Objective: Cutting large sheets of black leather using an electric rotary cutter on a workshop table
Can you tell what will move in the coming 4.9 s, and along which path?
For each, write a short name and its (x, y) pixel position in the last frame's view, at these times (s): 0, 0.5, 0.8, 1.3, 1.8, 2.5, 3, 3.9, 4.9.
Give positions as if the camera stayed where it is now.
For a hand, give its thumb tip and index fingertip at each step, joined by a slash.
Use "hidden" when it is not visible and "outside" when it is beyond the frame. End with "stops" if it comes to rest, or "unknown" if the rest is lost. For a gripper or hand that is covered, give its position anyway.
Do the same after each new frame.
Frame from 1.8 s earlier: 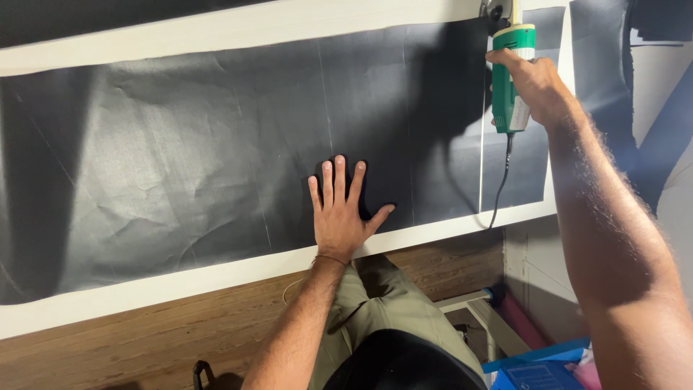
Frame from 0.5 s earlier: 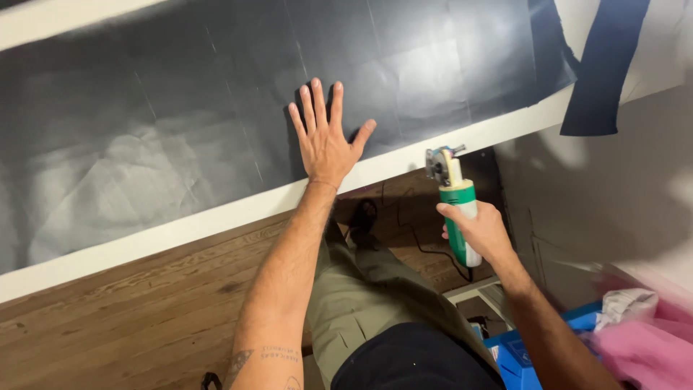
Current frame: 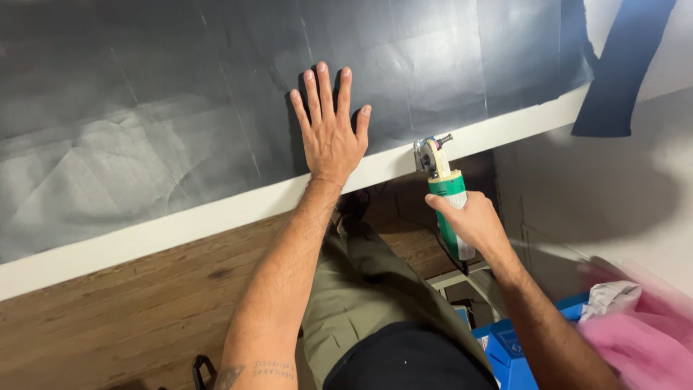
green and white electric rotary cutter: (448, 195) (448, 195) (450, 206) (450, 201) (457, 223) (578, 309) outside outside outside
left hand: (368, 106)/(345, 69) (369, 104)/(345, 68) (370, 104)/(346, 67) (370, 104)/(347, 67) (406, 200)/(383, 153) (579, 342)/(578, 303) outside outside/(622, 364) outside
right hand: (430, 199)/(448, 221) (430, 202)/(448, 222) (433, 227)/(449, 235) (439, 222)/(441, 233) (435, 247)/(449, 240) (527, 377)/(606, 317) outside outside outside

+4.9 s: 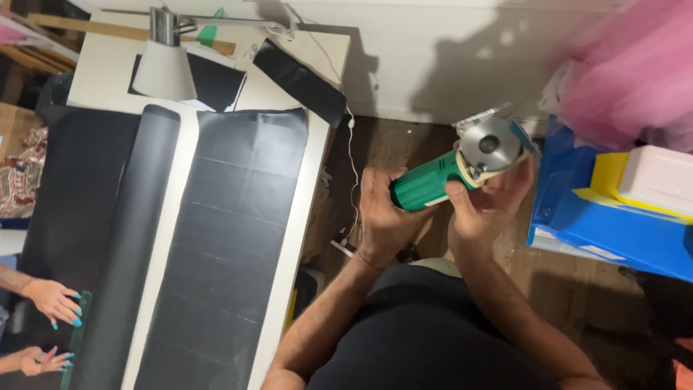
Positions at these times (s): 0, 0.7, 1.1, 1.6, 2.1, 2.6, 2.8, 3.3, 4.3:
green and white electric rotary cutter: (455, 170) (473, 164) (471, 169) (466, 173) (463, 173) stops
left hand: (435, 191)/(403, 177) (457, 204)/(429, 185) (458, 211)/(429, 194) (455, 215)/(428, 200) stops
right hand: (445, 176)/(531, 147) (444, 166)/(527, 144) (456, 167)/(520, 149) (447, 170)/(508, 152) (447, 169)/(505, 149) (443, 170)/(502, 147) (443, 171)/(501, 147) (443, 170)/(501, 147) (442, 176)/(501, 161)

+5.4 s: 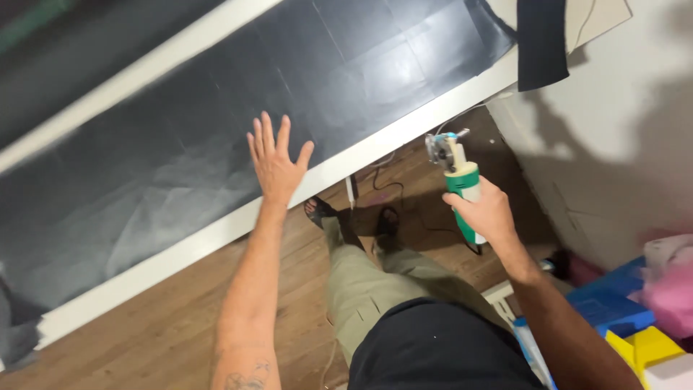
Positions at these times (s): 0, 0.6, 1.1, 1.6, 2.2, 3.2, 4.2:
green and white electric rotary cutter: (463, 186) (422, 164) (416, 158) (413, 154) (412, 152) (412, 149) (406, 139)
left hand: (310, 144)/(286, 118) (316, 129)/(284, 99) (316, 127)/(284, 97) stops
right hand: (448, 197)/(462, 200) (415, 177)/(435, 180) (410, 173)/(427, 178) (406, 169)/(422, 174) (403, 166)/(420, 172) (402, 164)/(418, 169) (397, 155)/(413, 161)

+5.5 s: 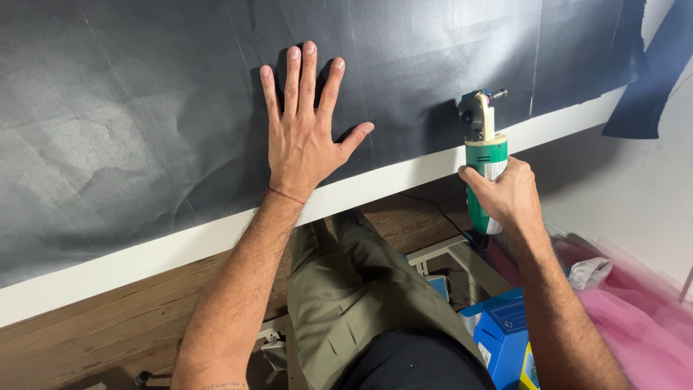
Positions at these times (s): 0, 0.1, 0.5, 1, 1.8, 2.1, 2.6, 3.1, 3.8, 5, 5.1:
green and white electric rotary cutter: (486, 157) (486, 155) (486, 147) (487, 135) (487, 116) (487, 110) (488, 97) (487, 84) (489, 66) (492, 28) (491, 24)
right hand: (466, 173)/(488, 189) (466, 171)/(486, 188) (466, 163)/(486, 181) (467, 153)/(491, 171) (466, 135)/(493, 152) (465, 128)/(492, 143) (465, 115)/(496, 131) (466, 106)/(499, 120) (467, 89)/(497, 105) (466, 52)/(485, 68) (464, 50)/(479, 70)

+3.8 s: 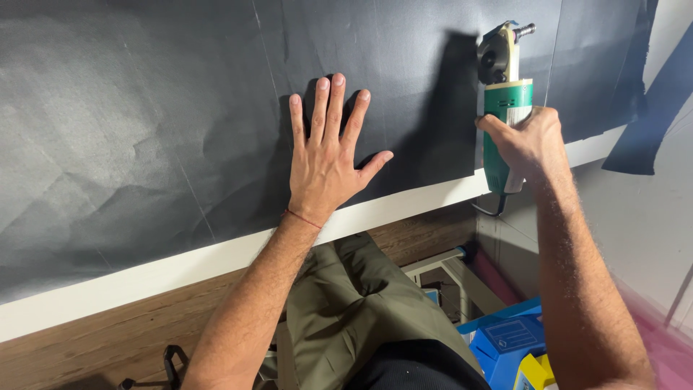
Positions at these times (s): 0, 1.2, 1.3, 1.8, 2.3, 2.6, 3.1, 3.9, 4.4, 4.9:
green and white electric rotary cutter: (508, 105) (512, 70) (512, 66) (514, 46) (516, 26) (516, 13) outside outside (652, 16) (611, 316)
left hand: (394, 151)/(366, 89) (391, 153)/(366, 90) (391, 153)/(366, 91) (391, 153)/(366, 91) (391, 154)/(366, 91) (391, 154)/(365, 91) (392, 154)/(364, 92) (394, 154)/(366, 90) (396, 153)/(367, 90) (292, 173)/(263, 152)
right hand: (485, 124)/(514, 142) (486, 89)/(502, 105) (485, 88)/(498, 108) (486, 67)/(515, 88) (486, 49)/(507, 71) (485, 36)/(506, 59) (486, 16)/(502, 38) outside (613, 6)/(638, 3) (575, 309)/(572, 301)

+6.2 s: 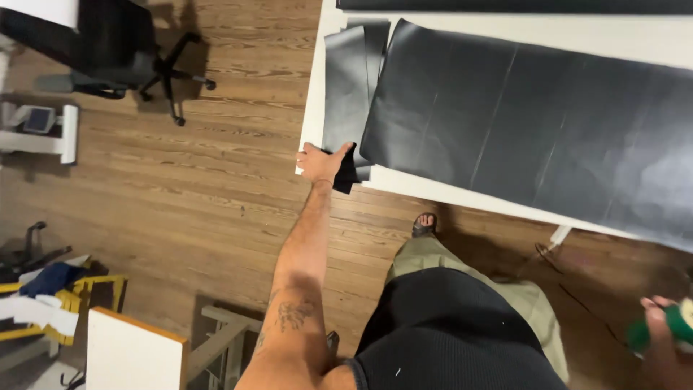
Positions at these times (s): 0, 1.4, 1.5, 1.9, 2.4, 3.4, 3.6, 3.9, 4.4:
green and white electric rotary cutter: (674, 323) (380, 217) (382, 219) (376, 217) (379, 214) stops
stack of black leather strips: (349, 97) (334, 83) (332, 80) (326, 95) (317, 109) stops
left hand: (352, 144)/(310, 149) (366, 159)/(378, 151) (364, 164)/(375, 155) (351, 173)/(367, 162) (345, 175)/(363, 164) stops
right hand: (648, 304)/(652, 302) (363, 216)/(384, 227) (363, 216)/(386, 230) (360, 216)/(377, 233) (363, 214)/(380, 229) (364, 212)/(383, 221) stops

